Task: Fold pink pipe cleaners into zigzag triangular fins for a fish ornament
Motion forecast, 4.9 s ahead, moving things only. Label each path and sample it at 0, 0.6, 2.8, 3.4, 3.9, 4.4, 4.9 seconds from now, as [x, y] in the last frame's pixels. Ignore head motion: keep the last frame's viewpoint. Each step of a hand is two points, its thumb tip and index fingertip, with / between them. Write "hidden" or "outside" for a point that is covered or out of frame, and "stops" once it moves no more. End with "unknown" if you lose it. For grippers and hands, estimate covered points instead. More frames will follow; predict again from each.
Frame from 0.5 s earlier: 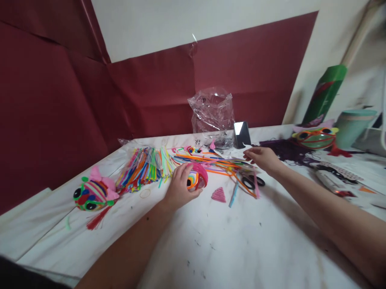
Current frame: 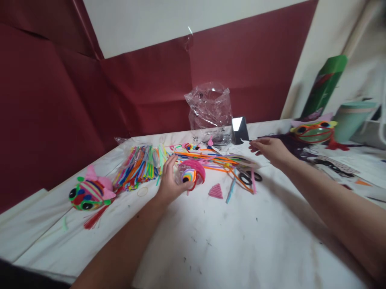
clear ball fish ornament with pink trim: [191, 174] [194, 172] [188, 168] [189, 159] stops
long pink pipe cleaner: hidden hidden [208, 129] [239, 140] [216, 185] [211, 202] [200, 211]
left hand: [192, 182]/[178, 157] [194, 186]/[194, 165] [189, 179]/[185, 161] [191, 170]/[187, 153] [211, 174]/[209, 179] [209, 193]/[205, 198] [180, 171]/[179, 175]
right hand: [251, 144]/[250, 146] [245, 154]/[243, 156] [216, 130]/[214, 130] [239, 146]/[239, 146] [218, 190]/[225, 202] [218, 215]/[226, 226] [231, 249]/[241, 262]

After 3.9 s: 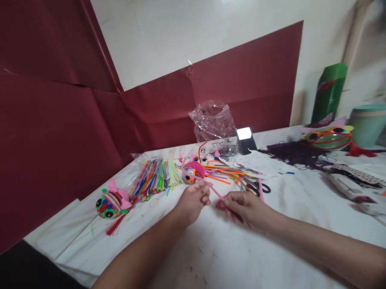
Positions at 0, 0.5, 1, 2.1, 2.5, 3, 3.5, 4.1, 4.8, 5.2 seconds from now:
long pink pipe cleaner: [218, 195] [214, 211] [204, 220] [192, 235] [186, 243] [179, 248] [181, 247] [226, 222] [222, 215] [222, 216]
left hand: [212, 185]/[212, 190] [212, 203]/[209, 208] [186, 182]/[185, 186] [205, 194]/[207, 205] [215, 208]/[218, 217] [219, 214]/[220, 221] [218, 210]/[217, 220] [220, 231]/[219, 241] [217, 219]/[216, 222] [217, 220]/[218, 223]
right hand: [220, 200]/[227, 212] [221, 224]/[229, 236] [234, 259]/[244, 272] [230, 207]/[220, 203] [226, 198]/[221, 199] [226, 194]/[237, 206] [227, 207]/[226, 213] [236, 212]/[248, 224] [230, 211]/[243, 222] [230, 210]/[237, 218]

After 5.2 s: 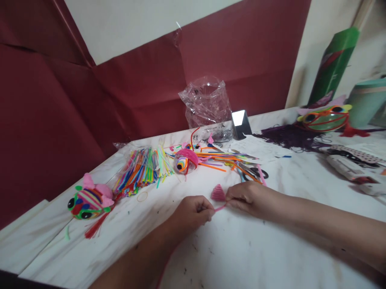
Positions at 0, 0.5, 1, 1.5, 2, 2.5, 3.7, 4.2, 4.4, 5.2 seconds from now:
long pink pipe cleaner: [218, 209] [216, 200] [178, 251] [178, 253] [184, 242] [195, 241] [193, 252] [193, 252] [192, 256] [201, 243]
pink zigzag triangular fin: [218, 193] [218, 193] [218, 193] [218, 195] [219, 197] [215, 196] [219, 194] [222, 199] [223, 200] [221, 192]
left hand: [212, 214]/[213, 217] [210, 203]/[210, 207] [199, 200]/[200, 205] [201, 199]/[203, 204] [200, 194]/[203, 189] [211, 194]/[204, 200] [210, 198]/[206, 212] [212, 202]/[209, 216] [213, 203]/[210, 216] [216, 201]/[213, 205]
right hand: [228, 203]/[234, 210] [227, 185]/[232, 193] [230, 188]/[229, 193] [221, 189]/[219, 184] [221, 199]/[213, 185] [212, 188]/[218, 189] [214, 184]/[219, 193] [213, 186]/[216, 190] [214, 186]/[217, 189] [217, 177]/[221, 183]

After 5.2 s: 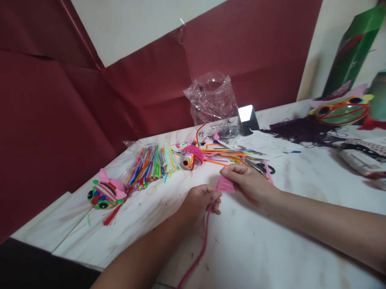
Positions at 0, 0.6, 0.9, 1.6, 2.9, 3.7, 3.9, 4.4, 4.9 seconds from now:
long pink pipe cleaner: [206, 231] [205, 230] [203, 230] [197, 224] [205, 225] [210, 188] [210, 188] [266, 184] [276, 188]
pink zigzag triangular fin: [226, 185] [225, 184] [224, 186] hidden [217, 183] stops
left hand: [220, 194]/[218, 198] [217, 193]/[217, 197] [215, 193]/[215, 197] [204, 185]/[204, 188] [204, 182]/[204, 185] [203, 182]/[200, 186] [205, 185]/[204, 188] [211, 196]/[215, 202] [213, 195]/[215, 203]

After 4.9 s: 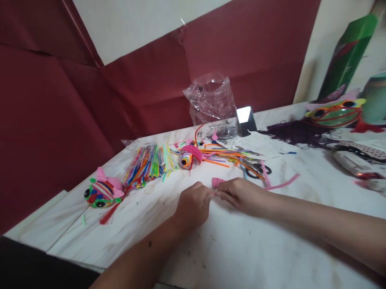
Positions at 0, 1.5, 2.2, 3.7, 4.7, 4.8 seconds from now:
long pink pipe cleaner: [271, 187] [213, 185] [212, 182] [210, 185] [203, 183] [205, 184]
left hand: [211, 194]/[212, 202] [205, 188]/[204, 193] [200, 178]/[201, 187] [202, 181]/[202, 187] [208, 185]/[207, 191] [210, 187]/[208, 194]
right hand: [217, 194]/[225, 202] [223, 185]/[218, 187] [220, 183]/[228, 192] [220, 186]/[221, 192] [216, 192]/[218, 199] [217, 193]/[217, 199]

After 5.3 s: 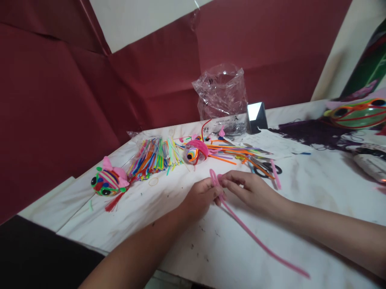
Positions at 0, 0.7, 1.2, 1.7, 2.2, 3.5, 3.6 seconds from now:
long pink pipe cleaner: [240, 222] [200, 217] [218, 183] [217, 181] [195, 219] [195, 226] [195, 226]
pink zigzag triangular fin: [220, 177] [222, 184] [225, 191] [225, 188] [228, 190] [227, 195] [228, 195]
left hand: [221, 188]/[221, 195] [205, 181]/[208, 185] [218, 187]/[214, 199] [216, 185]/[214, 197] [219, 189]/[217, 202] [221, 190]/[219, 203] [223, 189]/[221, 204]
right hand: [224, 181]/[223, 190] [228, 184]/[227, 184] [223, 183]/[226, 180] [221, 182]/[224, 181] [222, 177]/[226, 182] [222, 179]/[224, 187] [222, 179]/[225, 189]

